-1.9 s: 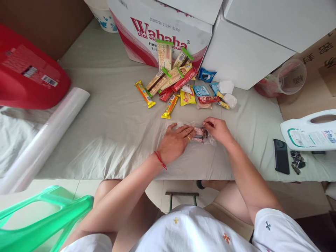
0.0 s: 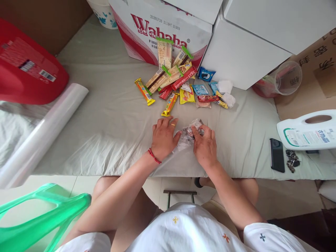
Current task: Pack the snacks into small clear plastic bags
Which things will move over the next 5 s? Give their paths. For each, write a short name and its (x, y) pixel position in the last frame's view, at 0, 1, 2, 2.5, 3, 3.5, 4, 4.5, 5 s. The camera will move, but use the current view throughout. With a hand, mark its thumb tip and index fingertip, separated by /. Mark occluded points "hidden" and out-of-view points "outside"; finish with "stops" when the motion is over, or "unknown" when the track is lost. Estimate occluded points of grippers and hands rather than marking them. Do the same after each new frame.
brown cocoa snack packet in clear wrap: (190, 133) (192, 135) (195, 129) (194, 129) (194, 132) (196, 127) (189, 126) (194, 121) (192, 122)
left hand: (180, 131)/(178, 122) (191, 134)/(183, 133) (191, 136)/(196, 116) (195, 132)/(195, 123) (190, 150)/(188, 124) (190, 139)/(189, 112) (193, 133)/(187, 133) (189, 126)/(184, 131) (182, 126)/(183, 130)
right hand: (197, 137)/(190, 126) (197, 149)/(192, 122) (196, 142)/(191, 132) (197, 142)/(196, 125) (208, 142)/(202, 126) (196, 132)/(192, 122) (194, 127)/(195, 135) (196, 128)/(197, 129) (196, 130)/(198, 131)

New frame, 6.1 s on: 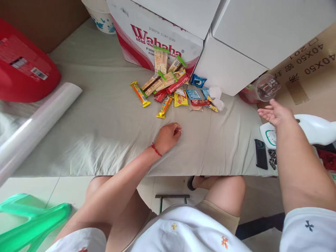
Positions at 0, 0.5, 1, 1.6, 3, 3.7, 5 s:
clear plastic sheet: (218, 104) (218, 104) (223, 101) (182, 128) (182, 133) (188, 130) (188, 130)
left hand: (180, 131)/(182, 131) (173, 135)/(179, 136) (173, 133)/(180, 135) (185, 128)/(184, 133) (186, 136)/(184, 139) (189, 133)/(184, 133) (182, 120)/(174, 123)
right hand: (269, 100)/(266, 106) (215, 121)/(214, 123) (222, 102)/(226, 105) (186, 131)/(188, 133) (186, 132)/(185, 131) (188, 130)/(189, 128) (200, 122)/(199, 127)

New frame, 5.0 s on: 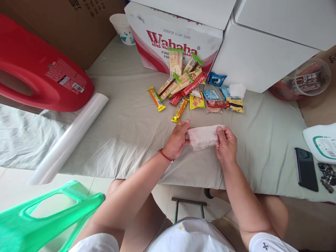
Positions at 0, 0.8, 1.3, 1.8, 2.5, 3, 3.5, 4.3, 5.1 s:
clear plastic sheet: (204, 137) (212, 138) (207, 133) (202, 143) (203, 134) (206, 130) (206, 132) (203, 132) (202, 126)
left hand: (197, 125)/(189, 127) (211, 141)/(208, 137) (203, 134)/(206, 136) (207, 134)/(203, 139) (191, 118)/(187, 125) (193, 121)/(186, 120) (207, 142)/(208, 141) (201, 128)/(199, 130) (192, 117)/(188, 122)
right hand: (218, 127)/(218, 132) (212, 135)/(212, 137) (211, 132)/(209, 133) (205, 138)/(204, 140) (218, 130)/(211, 129) (218, 128)/(217, 134) (222, 127)/(213, 130) (213, 134)/(213, 136) (233, 128)/(221, 135)

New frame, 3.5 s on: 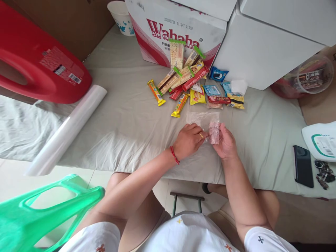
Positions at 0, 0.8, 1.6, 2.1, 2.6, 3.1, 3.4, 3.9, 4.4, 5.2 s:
clear plastic sheet: (206, 127) (203, 127) (202, 121) (206, 126) (215, 125) (211, 125) (217, 126) (203, 130) (197, 128) (206, 122)
left hand: (206, 137)/(207, 137) (201, 123)/(199, 125) (193, 111)/(188, 116) (195, 118)/(193, 121) (199, 118)/(195, 120) (195, 118)/(191, 123) (188, 112)/(185, 118) (176, 105)/(174, 111) (175, 109)/(171, 114) unknown
right hand: (222, 123)/(213, 126) (213, 129)/(213, 131) (234, 123)/(220, 131) (202, 138)/(201, 141) (216, 132)/(211, 137) (228, 134)/(226, 141) (247, 132)/(247, 143) (219, 145)/(222, 147) (227, 133)/(227, 133) (210, 127)/(211, 130)

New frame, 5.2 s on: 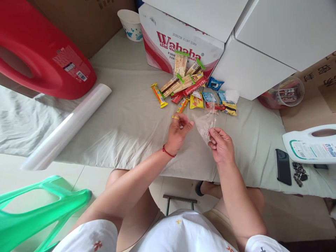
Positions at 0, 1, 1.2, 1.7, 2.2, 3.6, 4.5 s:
clear plastic sheet: (205, 124) (212, 132) (214, 133) (223, 134) (218, 122) (208, 135) (203, 139)
right hand: (209, 129)/(209, 132) (225, 132)/(225, 135) (243, 135)/(242, 138) (270, 135)/(266, 136) (211, 127)/(211, 131) (221, 133)/(221, 136) (224, 139)/(224, 139)

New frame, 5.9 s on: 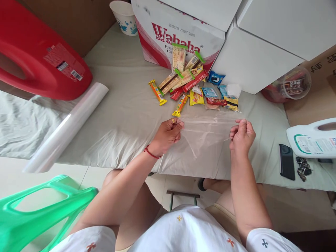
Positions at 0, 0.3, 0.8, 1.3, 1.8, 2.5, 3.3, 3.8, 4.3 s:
clear plastic sheet: (207, 133) (203, 130) (207, 136) (206, 135) (207, 144) (200, 143) (204, 144) (207, 145) (207, 145)
small red snack packet: (216, 102) (216, 102) (216, 102) (216, 102) (216, 102) (216, 102) (216, 102) (214, 101) (180, 106)
left hand: (188, 122)/(181, 128) (179, 116)/(174, 121) (183, 127)/(182, 131) (182, 127)/(182, 129) (184, 134)/(181, 136) (174, 127)/(172, 123) (198, 135)/(196, 125) stops
right hand: (244, 116)/(236, 123) (237, 120)/(231, 127) (244, 127)/(246, 130) (224, 144)/(226, 142) (239, 150)/(240, 151) (172, 181)/(170, 161) (205, 184)/(197, 169) (217, 101)/(215, 99) (181, 99)/(176, 99)

